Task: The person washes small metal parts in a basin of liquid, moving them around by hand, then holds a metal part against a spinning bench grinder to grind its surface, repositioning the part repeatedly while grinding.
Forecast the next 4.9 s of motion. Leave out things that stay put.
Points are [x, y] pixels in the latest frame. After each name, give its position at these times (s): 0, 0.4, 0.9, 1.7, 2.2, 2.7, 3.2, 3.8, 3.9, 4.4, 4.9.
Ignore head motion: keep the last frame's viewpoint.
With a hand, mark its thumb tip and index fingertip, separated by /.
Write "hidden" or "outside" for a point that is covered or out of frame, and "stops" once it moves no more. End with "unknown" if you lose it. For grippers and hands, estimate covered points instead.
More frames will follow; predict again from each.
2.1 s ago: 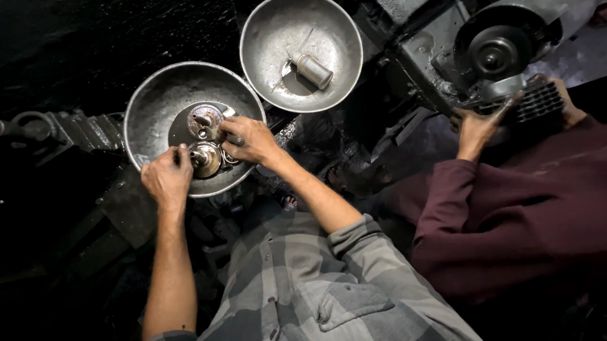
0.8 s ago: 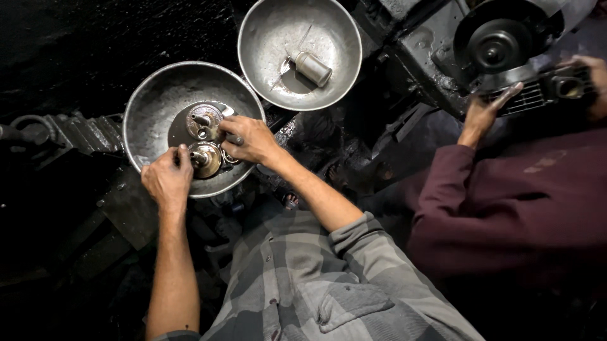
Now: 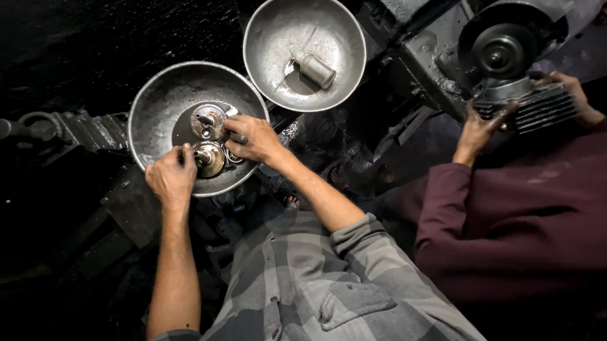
left hand: [187, 145]/[180, 149] [187, 146]/[179, 148] [187, 146]/[179, 149] [187, 145]/[178, 148] [187, 146]/[181, 150] [187, 146]/[181, 150] [188, 146]/[184, 151] [205, 151]/[189, 147] [205, 151]/[190, 149] [211, 156]/[194, 149] [204, 115]/[206, 105]
right hand: [228, 142]/[226, 128] [227, 143]/[225, 129] [227, 144]/[225, 129] [227, 144]/[224, 126] [227, 143]/[223, 127] [226, 143]/[224, 122] [228, 141]/[227, 124] [228, 139]/[228, 123] [229, 137]/[227, 124] [237, 139]/[228, 130] [262, 153]/[240, 135]

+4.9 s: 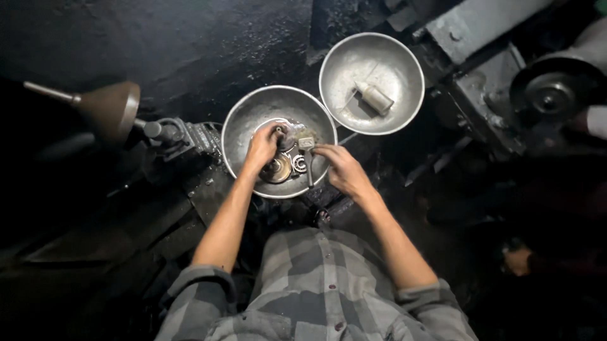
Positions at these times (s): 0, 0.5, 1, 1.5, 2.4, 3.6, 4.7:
round steel crankshaft half: [283, 135] [267, 117] [220, 66] [272, 129] [495, 152] [539, 154] [524, 143]
left hand: [280, 130]/[283, 122] [246, 124]/[244, 117] [197, 99]/[176, 84] [250, 132]/[256, 122] [474, 155]/[478, 144] [549, 158]/[533, 146] [538, 141]/[525, 132]
right hand: [332, 166]/[317, 149] [371, 232]/[368, 222] [384, 241]/[377, 233] [454, 229]/[445, 223] [543, 140]/[515, 127] [557, 159]/[530, 150] [545, 140]/[522, 140]

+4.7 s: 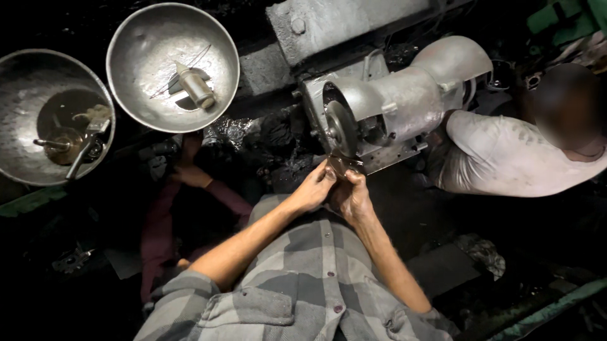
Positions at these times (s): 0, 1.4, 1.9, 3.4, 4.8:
round steel crankshaft half: [343, 168] [338, 165] [348, 171] [344, 201] [326, 193]
left hand: [334, 172]/[341, 157] [328, 168]/[336, 157] [343, 170]/[351, 166] [336, 223]/[328, 188] [322, 201]/[323, 175]
right hand: [349, 171]/[335, 165] [345, 169]/[330, 161] [356, 174]/[341, 170] [350, 222]/[330, 195] [351, 197]/[324, 187]

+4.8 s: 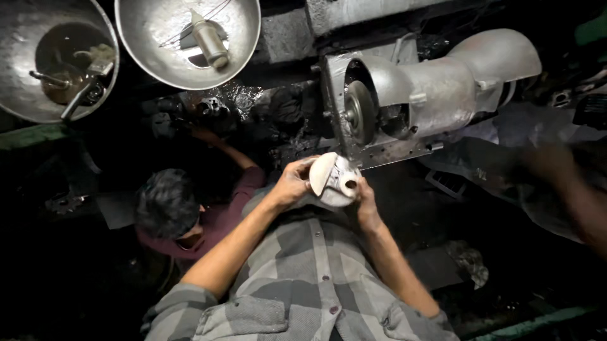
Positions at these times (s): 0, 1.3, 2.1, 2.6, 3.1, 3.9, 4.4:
round steel crankshaft half: [333, 179] [346, 158] [366, 161] [364, 155] [359, 177] [362, 153] [363, 171]
left hand: [327, 187]/[332, 160] [329, 173]/[333, 153] [357, 155]/[360, 152] [355, 152]/[360, 146] [350, 182]/[358, 164] [353, 146]/[359, 153] [337, 174]/[356, 162]
right hand: [358, 188]/[332, 172] [348, 172]/[339, 159] [387, 161]/[356, 148] [387, 159]/[358, 148] [383, 184]/[355, 164] [390, 154]/[361, 151] [352, 182]/[359, 165]

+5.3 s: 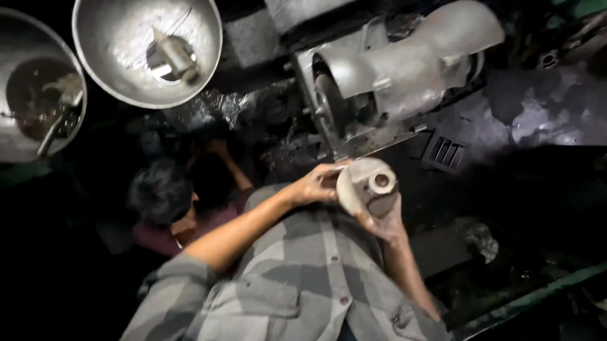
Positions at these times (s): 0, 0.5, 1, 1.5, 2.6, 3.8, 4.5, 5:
round steel crankshaft half: [367, 187] [339, 158] [334, 143] [326, 143] [331, 139] [355, 161] [347, 153] [351, 163]
left hand: [334, 191]/[355, 163] [324, 165]/[328, 155] [322, 140]/[326, 146] [316, 140]/[320, 146] [323, 139]/[328, 145] [330, 162]/[338, 162] [330, 147]/[338, 148] [332, 160]/[339, 155]
right hand: [367, 200]/[362, 179] [379, 152]/[334, 146] [368, 135]/[319, 133] [363, 136]/[315, 131] [362, 138]/[322, 134] [351, 174]/[360, 149] [335, 163]/[358, 141] [338, 175]/[352, 149]

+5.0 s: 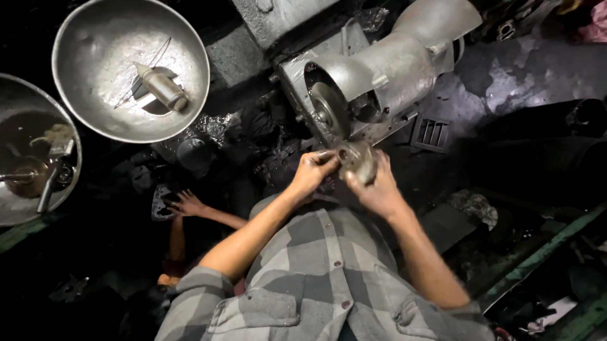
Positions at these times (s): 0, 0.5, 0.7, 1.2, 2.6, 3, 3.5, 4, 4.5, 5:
round steel crankshaft half: [357, 161] [351, 152] [352, 156] [355, 162] [331, 151] [351, 173] [327, 156] [324, 146] [352, 173] [332, 166]
left hand: [336, 161]/[342, 156] [334, 146]/[341, 141] [332, 150]/[337, 144] [340, 170]/[347, 156] [332, 146]/[340, 139] [334, 178]/[353, 165] [307, 159]/[324, 154] [308, 146]/[325, 149] [332, 184]/[337, 159] [317, 170]/[320, 159]
right hand: [347, 175]/[357, 148] [342, 165]/[357, 136] [341, 167]/[354, 143] [356, 171]/[351, 155] [339, 151]/[332, 142] [364, 183]/[355, 160] [333, 164]/[319, 154] [334, 149]/[315, 141] [367, 179]/[347, 163] [364, 156]/[321, 173]

